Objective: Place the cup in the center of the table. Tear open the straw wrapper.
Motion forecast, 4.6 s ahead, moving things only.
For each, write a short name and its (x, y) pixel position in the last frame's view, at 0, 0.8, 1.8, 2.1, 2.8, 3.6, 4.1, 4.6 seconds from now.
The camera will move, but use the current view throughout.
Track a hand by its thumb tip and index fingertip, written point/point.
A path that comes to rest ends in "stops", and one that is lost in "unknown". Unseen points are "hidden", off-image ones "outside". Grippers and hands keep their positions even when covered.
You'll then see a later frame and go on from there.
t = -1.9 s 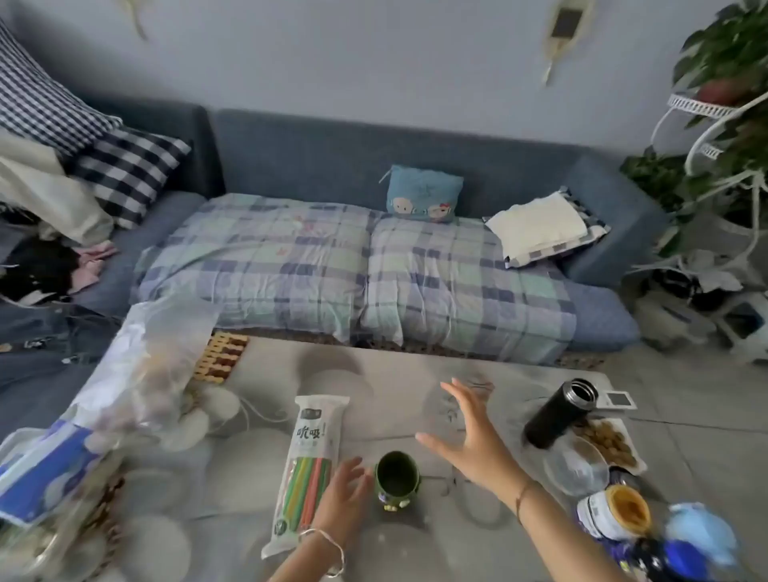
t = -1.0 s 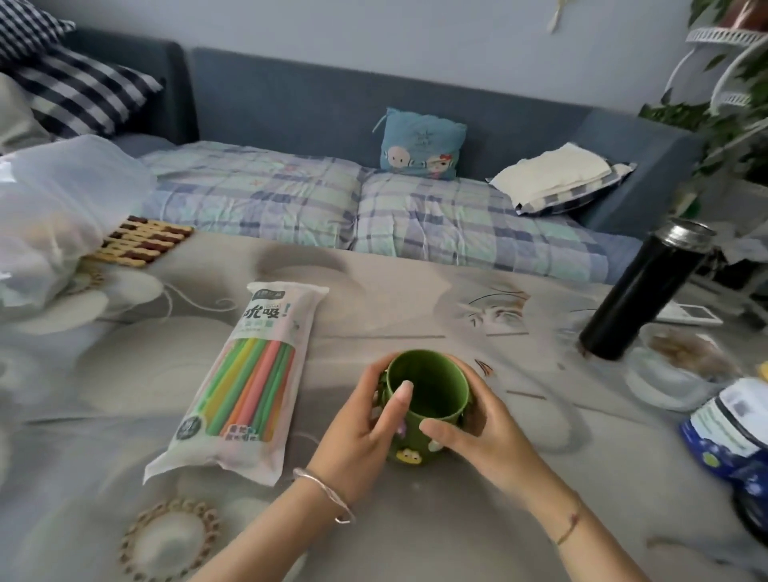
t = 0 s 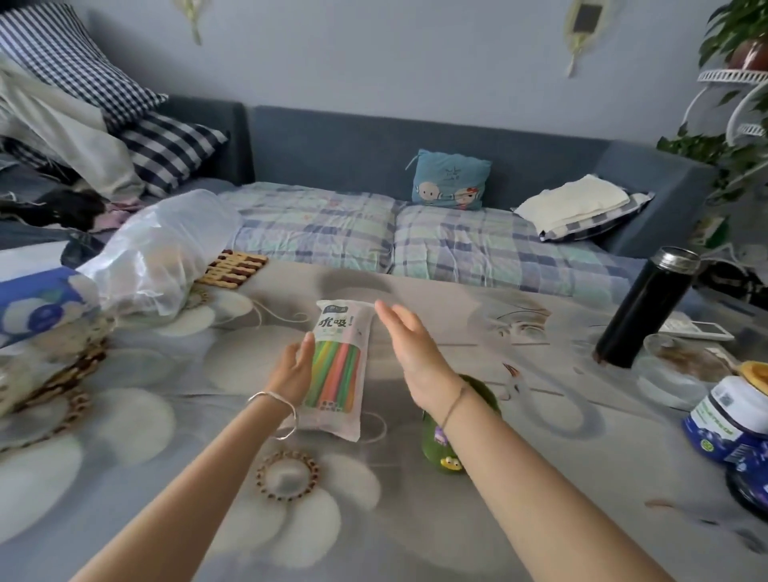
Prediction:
plastic straw packet: (334, 368) (333, 397) (398, 525) (413, 531) (385, 526) (325, 444) (340, 433) (342, 365)
left hand: (311, 332)/(311, 340) (335, 316)/(320, 305) (430, 396)/(431, 464) (446, 413)/(471, 498) (409, 418)/(382, 478) (272, 359)/(279, 418) (272, 387)/(274, 458) (269, 346)/(394, 437)
right hand: (376, 303)/(384, 302) (343, 324)/(361, 281) (457, 474)/(432, 569) (452, 500)/(444, 537) (396, 460)/(372, 539) (282, 371)/(287, 421) (376, 341)/(378, 407) (341, 297)/(354, 334)

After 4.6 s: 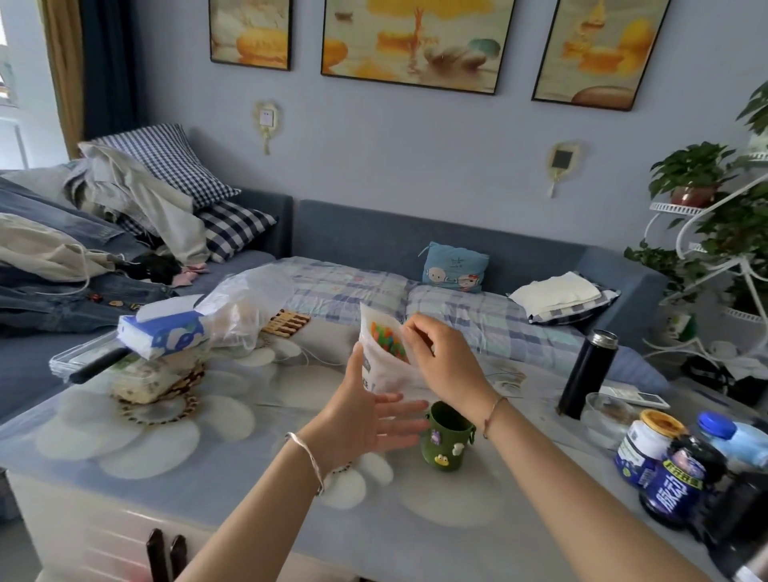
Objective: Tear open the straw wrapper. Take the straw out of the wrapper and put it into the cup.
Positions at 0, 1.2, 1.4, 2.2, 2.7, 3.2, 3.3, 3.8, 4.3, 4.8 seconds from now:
plastic straw packet: (388, 366) (366, 323) (383, 325) (344, 382) (353, 390) (318, 386) (310, 387) (325, 384) (327, 385) (335, 375)
bunch of green, yellow and orange straws: hidden hidden hidden (475, 339) (490, 337) (540, 334) (553, 334) (498, 355) (486, 369) (511, 376)
left hand: (367, 344)/(413, 399) (436, 365)/(423, 352) (451, 372)/(440, 361) (394, 363)/(402, 362) (400, 364)/(407, 367) (374, 358)/(375, 362) (366, 361)/(367, 364) (380, 360)/(381, 368) (381, 370)/(385, 368) (400, 359)/(403, 359)
right hand: (401, 324)/(402, 341) (455, 395)/(453, 380) (468, 383)/(453, 372) (478, 362)/(475, 372) (474, 353)/(473, 363) (527, 335)/(519, 345) (540, 333)/(532, 344) (477, 374)/(474, 382) (449, 403)/(451, 396) (497, 382)/(490, 392)

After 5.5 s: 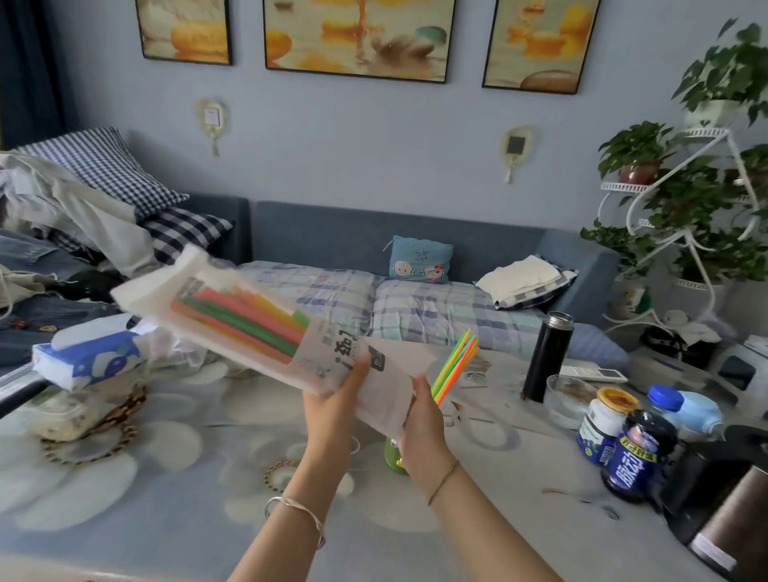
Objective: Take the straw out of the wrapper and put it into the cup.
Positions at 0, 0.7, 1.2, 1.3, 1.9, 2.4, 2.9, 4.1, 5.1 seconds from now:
plastic straw packet: (274, 337) (252, 398) (268, 395) (280, 392) (251, 409) (253, 400) (277, 402) (273, 390) (245, 403)
bunch of pink, yellow, orange and green straws: hidden (406, 359) (422, 354) (435, 356) (492, 340) (477, 345) (457, 362) hidden hidden
left hand: (368, 357)/(348, 347) (321, 359)/(328, 360) (338, 360)/(340, 363) (350, 362)/(353, 363) (318, 375)/(318, 380) (319, 373)/(318, 373) (345, 380)/(344, 382) (349, 378)/(346, 379) (321, 368)/(323, 370)
right hand: (409, 369)/(386, 375) (432, 330)/(434, 350) (420, 328)/(425, 346) (403, 337)/(408, 349) (484, 326)/(485, 344) (467, 330)/(464, 349) (446, 349)/(451, 370) (425, 384)/(407, 396) (437, 335)/(434, 345)

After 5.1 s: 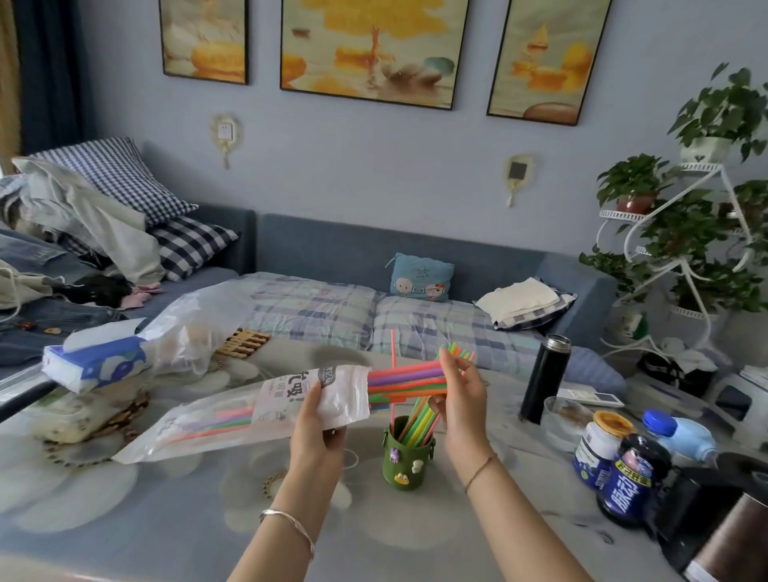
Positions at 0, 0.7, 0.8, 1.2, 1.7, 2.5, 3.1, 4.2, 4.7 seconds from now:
plastic straw packet: (252, 412) (277, 410) (274, 411) (283, 414) (273, 427) (251, 430) (226, 429) (233, 425) (226, 428)
bunch of purple, orange and green straws: (406, 382) (423, 383) (429, 380) (447, 380) (494, 360) (511, 351) (433, 384) hidden hidden
left hand: (327, 380)/(328, 382) (349, 380)/(354, 383) (344, 379)/(347, 381) (351, 388)/(353, 389) (342, 394)/(346, 400) (324, 404)/(320, 408) (300, 402)/(294, 402) (303, 397)/(301, 399) (296, 401)/(293, 400)
right hand: (441, 352)/(437, 362) (405, 363)/(400, 371) (426, 357)/(416, 367) (418, 363)/(409, 372) (474, 339)/(466, 353) (485, 345)/(475, 356) (402, 392)/(409, 404) (386, 394)/(454, 368) (392, 401)/(400, 390)

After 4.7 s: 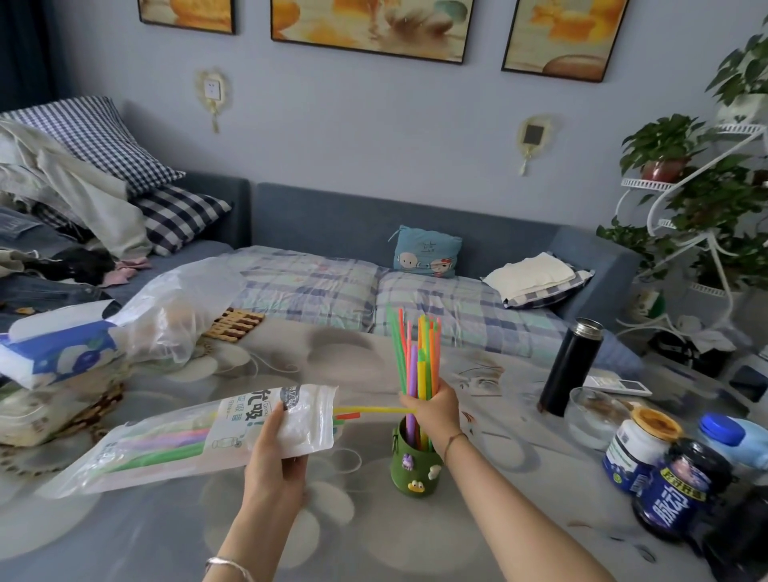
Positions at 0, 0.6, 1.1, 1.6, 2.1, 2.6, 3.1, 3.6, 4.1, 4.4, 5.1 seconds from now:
plastic straw packet: (202, 437) (221, 434) (244, 441) (227, 442) (244, 439) (290, 342) (222, 412) (231, 434) (235, 430) (224, 437) (231, 437)
bunch of coral, green and yellow straws: hidden hidden hidden hidden hidden hidden (408, 428) (417, 414) (442, 397) (481, 385) (503, 361)
left hand: (286, 403)/(285, 398) (305, 403)/(302, 398) (330, 410)/(329, 408) (320, 412)/(313, 406) (336, 411)/(332, 409) (391, 403)/(376, 381) (330, 396)/(318, 391) (321, 396)/(325, 396) (326, 400)/(327, 396) (315, 400)/(315, 397) (323, 413)/(312, 408)
right hand: (401, 397)/(409, 384) (410, 397)/(425, 384) (435, 408)/(460, 394) (456, 378)/(453, 392) (491, 426)/(482, 433) (444, 431)/(417, 421) (414, 408)/(409, 420) (434, 383)/(429, 387) (437, 366)/(429, 383) (490, 345)/(476, 373) (472, 339)/(468, 365)

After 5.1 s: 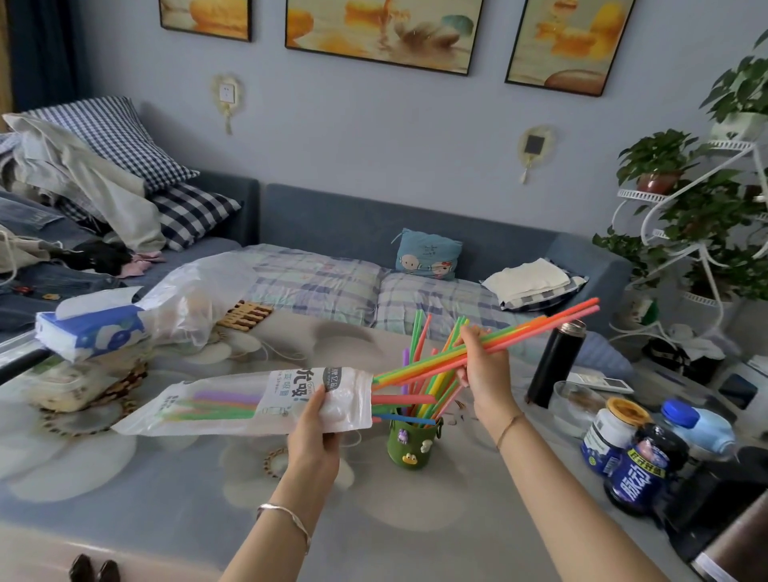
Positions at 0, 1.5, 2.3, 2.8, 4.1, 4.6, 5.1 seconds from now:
plastic straw packet: (252, 403) (235, 412) (234, 414) (242, 397) (249, 416) stops
bunch of coral, green and yellow straws: (486, 344) (439, 370) hidden hidden hidden hidden hidden
bunch of blue, pink and green straws: hidden (375, 411) (382, 412) (400, 404) (512, 339) (445, 371) (434, 372)
left hand: (330, 386)/(321, 383) (307, 392)/(304, 388) (314, 391)/(310, 388) (332, 379)/(323, 376) (324, 389)/(319, 395) (319, 387)/(316, 394) (324, 389)/(321, 390)
right hand: (460, 326)/(456, 347) (410, 363)/(435, 383) (439, 377)/(434, 386) (400, 388)/(404, 396) (518, 306)/(507, 335) (420, 369)/(440, 390) (433, 369)/(446, 377)

